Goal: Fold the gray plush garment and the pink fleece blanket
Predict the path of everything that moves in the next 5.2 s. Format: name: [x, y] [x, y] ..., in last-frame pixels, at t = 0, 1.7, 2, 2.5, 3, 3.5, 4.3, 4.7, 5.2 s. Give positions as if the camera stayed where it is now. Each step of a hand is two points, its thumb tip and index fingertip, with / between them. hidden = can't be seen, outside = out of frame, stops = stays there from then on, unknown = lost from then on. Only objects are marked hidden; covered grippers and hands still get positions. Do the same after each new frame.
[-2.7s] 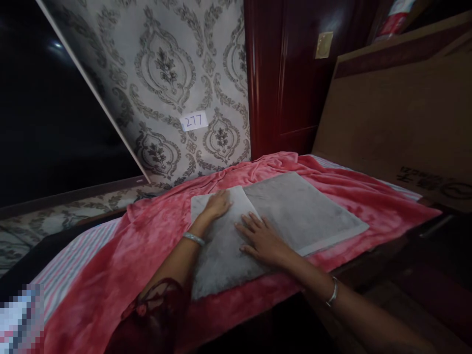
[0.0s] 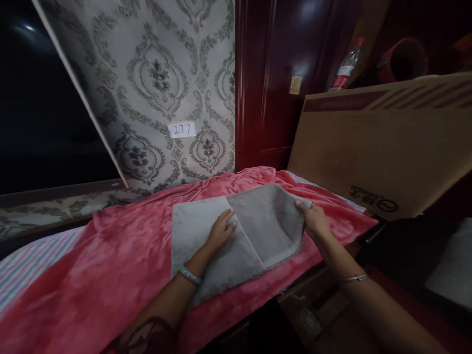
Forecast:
gray plush garment: [242, 232] [221, 242] [220, 244] [222, 243] [221, 243] [218, 243] stops
left hand: [235, 222]/[235, 213] [187, 202]/[183, 204] [184, 208]/[182, 209] [187, 218]/[182, 205] [186, 225]/[180, 206] [187, 224]/[183, 206] [203, 258]/[205, 232] [206, 238]/[212, 229] [227, 215]/[230, 204]
right hand: [292, 202]/[291, 204] [203, 282]/[183, 270] [200, 288]/[181, 278] [195, 291]/[180, 279] [200, 290]/[186, 277] [195, 292]/[187, 281] [219, 276]/[207, 256] [216, 290]/[201, 267] [216, 290]/[200, 266]

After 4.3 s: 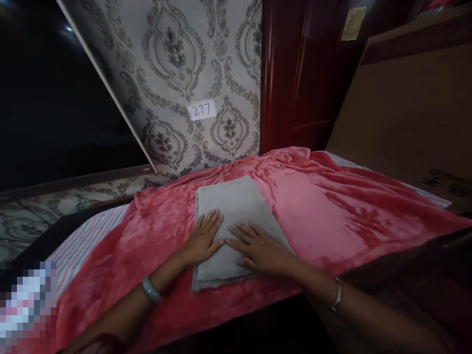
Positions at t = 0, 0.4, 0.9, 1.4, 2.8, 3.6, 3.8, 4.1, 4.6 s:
left hand: [224, 240]/[226, 216] [227, 222]/[233, 214] [249, 199]/[252, 188] [240, 185]/[241, 180] [239, 276]/[237, 268] [260, 291]/[261, 261] [276, 293]/[274, 262] [272, 277]/[271, 264] [271, 286]/[271, 260]
right hand: [239, 260]/[228, 239] [236, 273]/[222, 250] [237, 274]/[221, 249] [238, 272]/[221, 250] [200, 200]/[195, 195] [233, 232]/[220, 222] [232, 221]/[221, 210] [226, 198]/[220, 191] [228, 189]/[223, 179]

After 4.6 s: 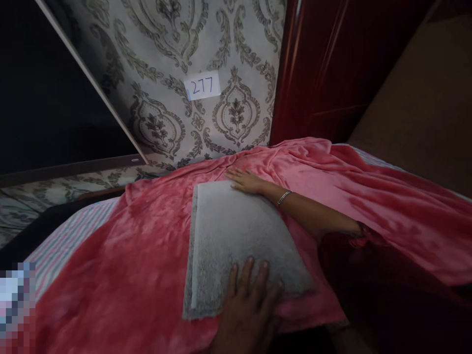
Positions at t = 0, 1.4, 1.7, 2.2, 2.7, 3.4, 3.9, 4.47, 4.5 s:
left hand: [278, 314]/[280, 285] [312, 323]/[310, 286] [245, 314]/[244, 283] [236, 298]/[233, 285] [241, 310]/[232, 284] [221, 325]/[222, 293] [227, 304]/[223, 291] [222, 319]/[220, 292] [221, 319]/[219, 292]
right hand: [230, 186]/[225, 174] [246, 183]/[245, 173] [213, 248]/[199, 236] [195, 203]/[190, 199] [197, 191]/[196, 185] [198, 247]/[188, 236] [196, 201]/[193, 193] [202, 241]/[191, 221] [206, 253]/[194, 230]

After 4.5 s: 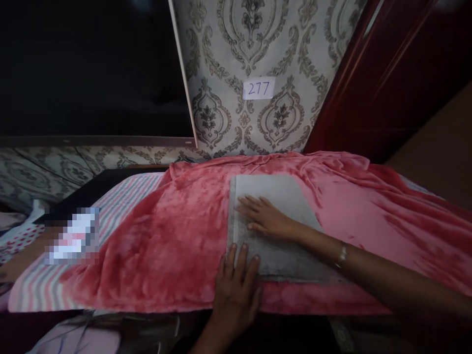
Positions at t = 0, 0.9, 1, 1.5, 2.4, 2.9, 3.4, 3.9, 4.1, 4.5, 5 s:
left hand: [255, 282]/[258, 259] [280, 217]/[286, 207] [275, 209]/[281, 196] [266, 186]/[269, 177] [295, 193]/[300, 186] [289, 180]/[288, 170] [314, 252]/[323, 241] [287, 202]/[293, 192] [275, 184]/[277, 176] [288, 197]/[290, 190] [288, 268]/[305, 253]
right hand: [244, 226]/[234, 207] [254, 267]/[237, 243] [255, 267]/[237, 242] [256, 263]/[238, 240] [303, 273]/[282, 246] [298, 265]/[280, 244] [297, 280]/[279, 255] [297, 285]/[282, 258] [296, 285]/[281, 258] [302, 282]/[288, 259] [299, 283]/[287, 263]

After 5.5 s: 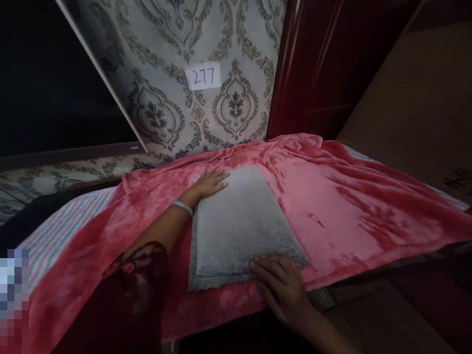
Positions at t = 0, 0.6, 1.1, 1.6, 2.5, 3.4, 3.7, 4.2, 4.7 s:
left hand: [227, 185]/[228, 175] [258, 200]/[261, 187] [260, 188]/[264, 179] [253, 173]/[252, 165] [226, 279]/[232, 258] [214, 282]/[226, 265] [207, 279]/[213, 257] [204, 279]/[212, 261] [195, 280]/[207, 267]
right hand: [264, 279]/[250, 264] [280, 267]/[267, 257] [282, 261]/[272, 246] [283, 261]/[273, 245] [216, 248]/[200, 235] [201, 192]/[194, 180] [216, 230]/[205, 213] [234, 279]/[219, 255] [239, 267]/[219, 262]

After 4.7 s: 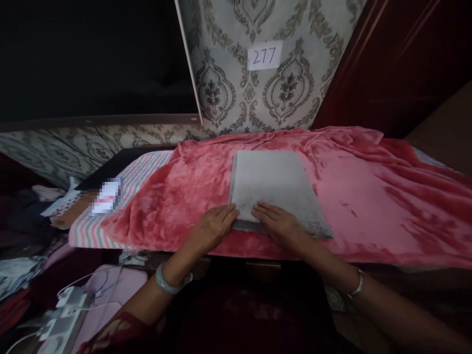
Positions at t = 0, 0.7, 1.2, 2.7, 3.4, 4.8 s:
left hand: [230, 220]/[239, 214] [243, 237]/[252, 215] [246, 227]/[250, 216] [269, 233]/[285, 214] [308, 256]/[321, 229] [255, 245]/[251, 219]
right hand: [265, 221]/[249, 214] [241, 191]/[230, 180] [234, 160]/[231, 152] [269, 167]/[262, 158] [277, 158]/[272, 153] [237, 165]/[235, 158]

